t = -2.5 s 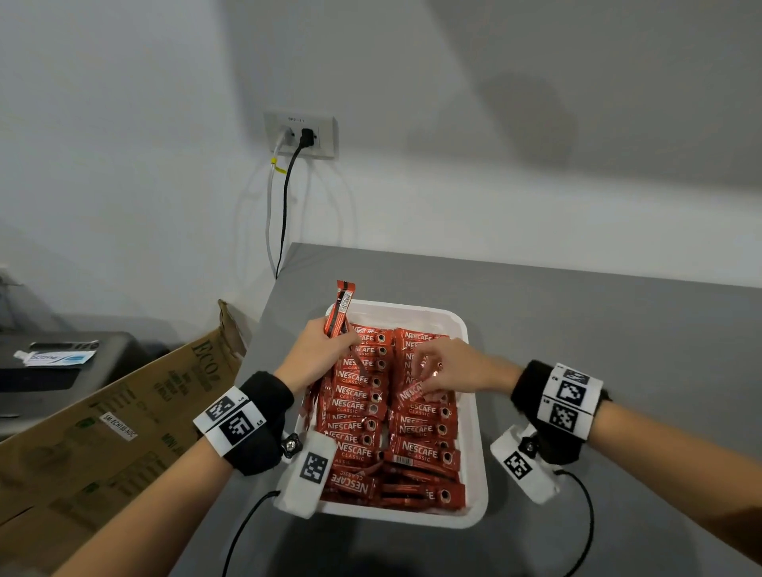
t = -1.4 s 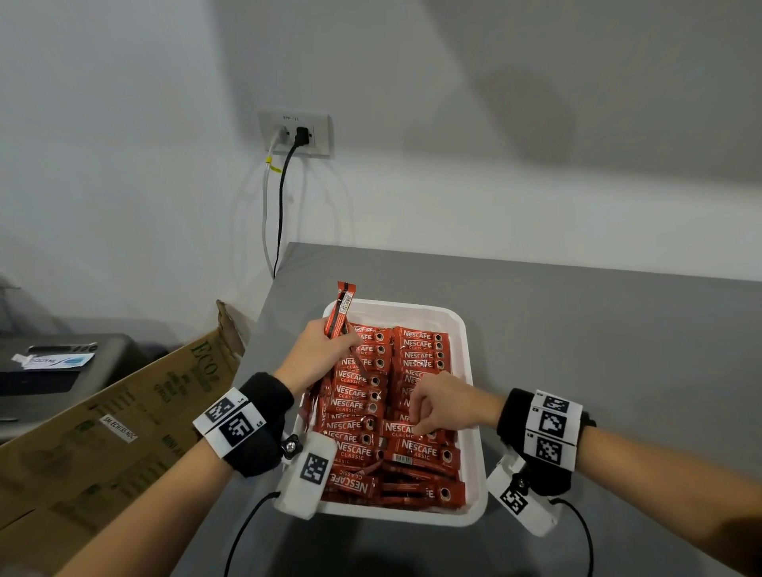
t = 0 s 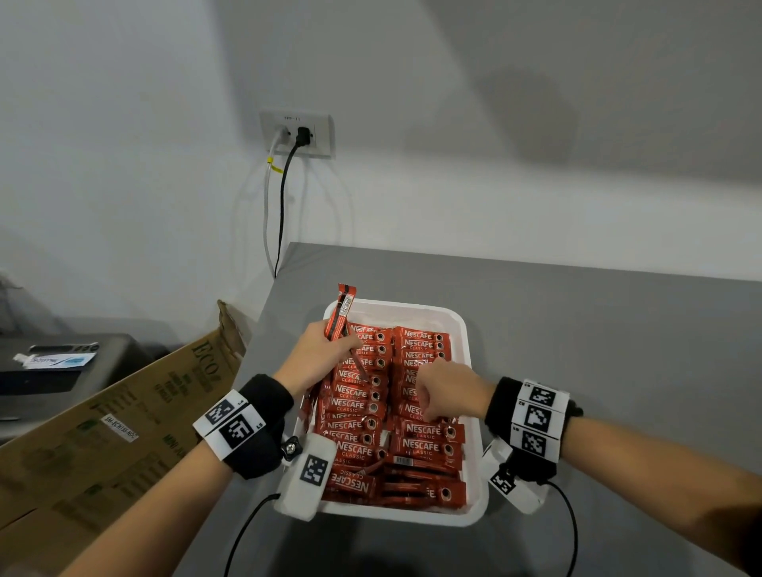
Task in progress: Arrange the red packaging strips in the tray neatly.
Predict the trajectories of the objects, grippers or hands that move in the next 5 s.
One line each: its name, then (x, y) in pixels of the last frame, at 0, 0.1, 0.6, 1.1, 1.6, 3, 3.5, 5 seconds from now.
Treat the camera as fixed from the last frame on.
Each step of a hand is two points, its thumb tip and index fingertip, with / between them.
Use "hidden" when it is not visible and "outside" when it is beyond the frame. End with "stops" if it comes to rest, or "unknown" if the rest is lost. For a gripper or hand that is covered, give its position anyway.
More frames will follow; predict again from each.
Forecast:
bunch of red Nescafe sachets: (332, 340) (333, 340) (334, 339) (318, 335) stops
left hand: (362, 340)/(362, 344) (361, 341)/(361, 344) (363, 338)/(363, 341) (347, 330)/(346, 337) (347, 325)/(353, 338) (343, 326)/(342, 338) stops
right hand: (424, 409)/(426, 407) (424, 393)/(423, 396) (417, 399)/(412, 405) (369, 437)/(366, 435) (370, 479)/(368, 461) (350, 419)/(344, 410) (365, 425)/(378, 439) (349, 438)/(355, 426)

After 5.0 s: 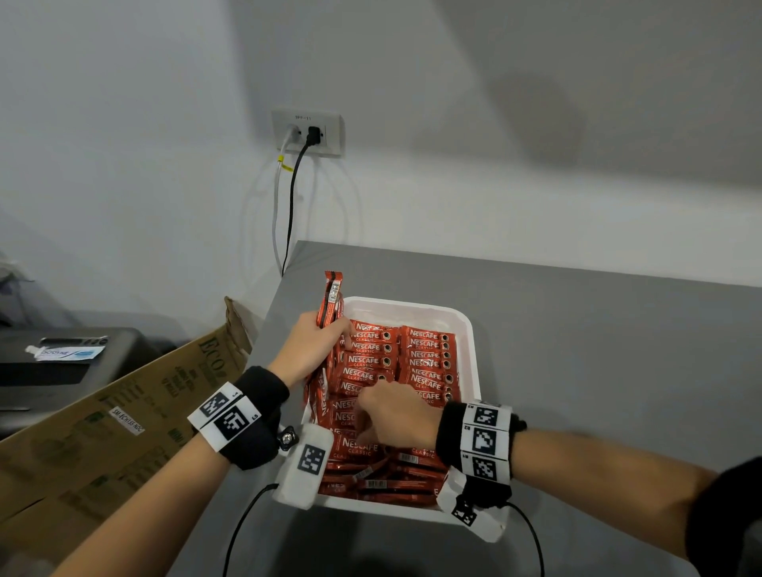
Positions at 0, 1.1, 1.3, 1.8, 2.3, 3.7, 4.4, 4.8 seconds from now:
red Nescafe sachet: hidden hidden hidden hidden hidden (359, 324) (383, 344) (430, 450)
left hand: (351, 325)/(351, 334) (349, 324)/(352, 336) (349, 325)/(352, 336) (350, 322)/(351, 333) (351, 320)/(351, 335) (353, 321)/(359, 326) (361, 315)/(360, 316) (356, 321)/(356, 322)
right hand: (354, 435)/(361, 423) (348, 449)/(351, 429) (340, 441)/(346, 427) (343, 420)/(347, 405) (343, 412)/(352, 398) (366, 326)/(371, 343) (394, 355)/(391, 349) (445, 447)/(442, 439)

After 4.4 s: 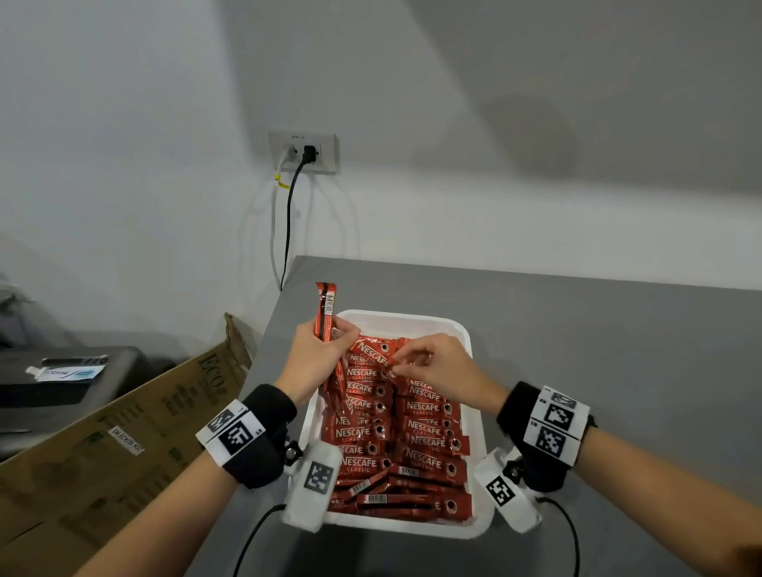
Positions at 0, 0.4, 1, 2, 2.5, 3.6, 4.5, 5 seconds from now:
bunch of red Nescafe sachets: (327, 341) (322, 347) (326, 348) (322, 349) (315, 346) (311, 338) (316, 338) (316, 341)
red Nescafe sachet: (379, 356) (429, 462) (428, 478) (430, 482) (430, 482) hidden hidden hidden
red Nescafe sachet: (366, 484) (366, 484) (366, 484) (359, 477) (366, 448) (355, 489) stops
red Nescafe sachet: (396, 500) (396, 500) (396, 500) (396, 500) (396, 500) (397, 500) (408, 452) (434, 498)
left hand: (357, 327)/(356, 329) (353, 333)/(353, 334) (360, 338)/(359, 338) (356, 340)/(356, 340) (348, 337)/(349, 335) (341, 327)/(341, 324) (347, 327)/(348, 326) (346, 329)/(348, 330)
right hand: (391, 367)/(388, 361) (444, 458)/(441, 451) (445, 474)/(440, 453) (366, 470)/(367, 458) (371, 447)/(362, 447) (387, 505)/(396, 473) (409, 451)/(397, 430) (426, 488)/(420, 478)

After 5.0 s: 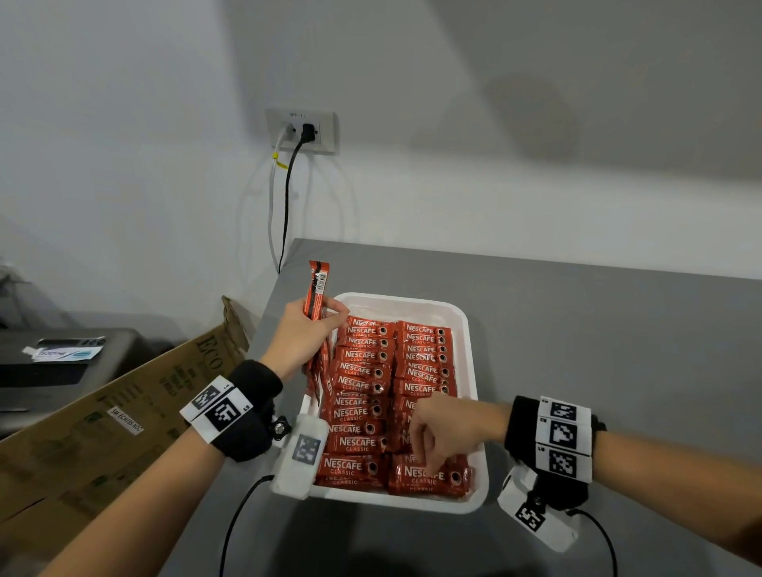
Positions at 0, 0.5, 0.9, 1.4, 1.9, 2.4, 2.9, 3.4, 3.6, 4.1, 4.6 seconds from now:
bunch of red Nescafe sachets: (316, 321) (322, 320) (331, 321) (335, 325) (321, 327) (304, 321) (303, 322) (335, 315) (342, 323) (338, 322) (335, 317)
red Nescafe sachet: hidden hidden hidden (366, 344) (366, 357) (348, 471) (351, 478) hidden hidden hidden hidden
red Nescafe sachet: hidden hidden hidden hidden hidden hidden hidden (372, 350) (385, 355) (390, 320) (389, 313)
left hand: (346, 310)/(347, 311) (354, 312)/(355, 311) (359, 303)/(364, 307) (363, 299)/(365, 310) (353, 313)/(350, 321) (333, 304)/(333, 315) (332, 304)/(332, 313) (354, 297)/(357, 299) (356, 303)/(368, 319) (376, 316)/(369, 324) (374, 306)/(368, 313)
right hand: (423, 466)/(417, 457) (424, 474)/(421, 463) (355, 348)/(347, 328) (367, 351)/(361, 339) (374, 366)/(372, 359) (345, 480)/(344, 466) (345, 386)/(342, 377) (377, 350)/(366, 340) (383, 341)/(374, 335) (393, 326)/(386, 311) (405, 306)/(399, 300)

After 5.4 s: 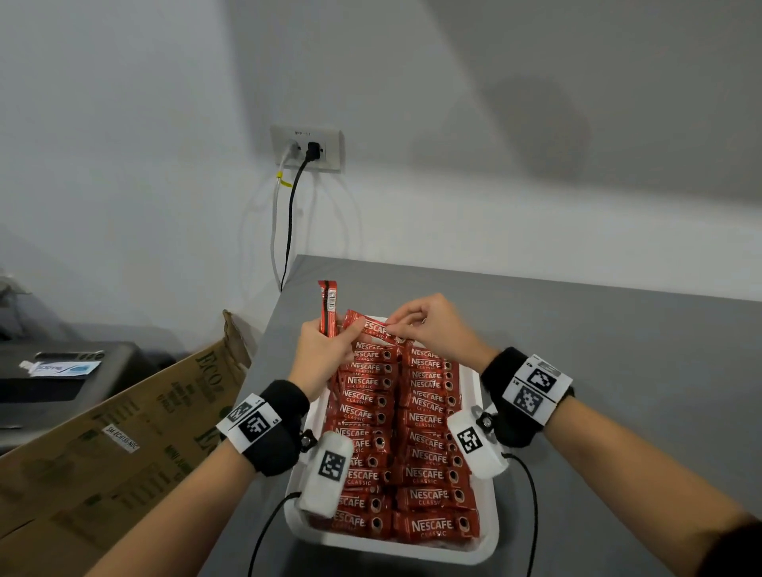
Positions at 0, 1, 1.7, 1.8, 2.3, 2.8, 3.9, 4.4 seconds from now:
bunch of red Nescafe sachets: (329, 332) (311, 321) (303, 326) (300, 326) (308, 331) (320, 332) (330, 333) (355, 331)
red Nescafe sachet: (374, 328) (370, 343) (370, 345) (370, 345) (370, 345) (370, 345) hidden hidden
left hand: (365, 320)/(364, 326) (339, 312)/(339, 309) (328, 307)/(327, 306) (327, 307)/(326, 306) (336, 317)/(335, 317) (347, 319)/(353, 317) (360, 333)/(357, 324) (393, 339)/(389, 345)
right hand: (386, 329)/(385, 327) (360, 320)/(353, 329) (342, 438)/(358, 418) (351, 421)/(359, 410) (436, 351)/(430, 348) (394, 329)/(398, 336) (409, 332)/(409, 333) (415, 326)/(394, 307)

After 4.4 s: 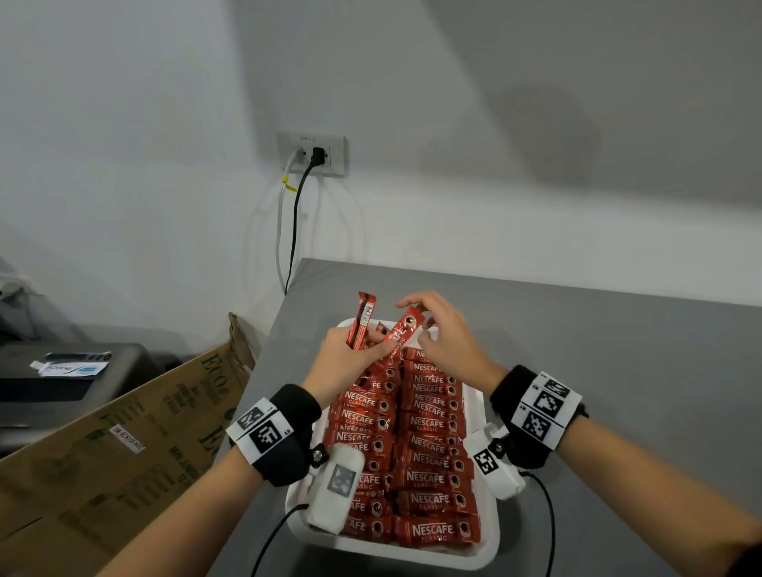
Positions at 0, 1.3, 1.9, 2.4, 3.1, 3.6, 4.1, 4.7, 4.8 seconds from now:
bunch of red Nescafe sachets: (357, 334) (317, 327) (365, 338) (352, 334) (348, 334) (354, 339) (353, 344) (353, 337) (351, 336)
red Nescafe sachet: (402, 331) (418, 350) hidden hidden hidden hidden hidden hidden hidden
red Nescafe sachet: hidden (354, 334) (416, 345) (431, 351) (429, 357) (431, 356) hidden hidden hidden
red Nescafe sachet: hidden hidden hidden hidden hidden hidden (409, 343) (403, 361) (412, 356)
left hand: (395, 343)/(391, 348) (345, 326)/(346, 316) (393, 349)/(393, 354) (377, 334)/(381, 329) (370, 343)/(372, 337) (370, 352)/(371, 351) (375, 342)/(375, 339) (389, 334)/(381, 334) (388, 340)/(380, 339)
right hand: (417, 329)/(396, 311) (382, 321)/(379, 326) (431, 339)/(407, 324) (431, 348)/(426, 348) (445, 350)/(444, 360) (427, 315)/(424, 325) (412, 337)/(414, 336) (397, 350)/(392, 343) (402, 345)/(397, 342)

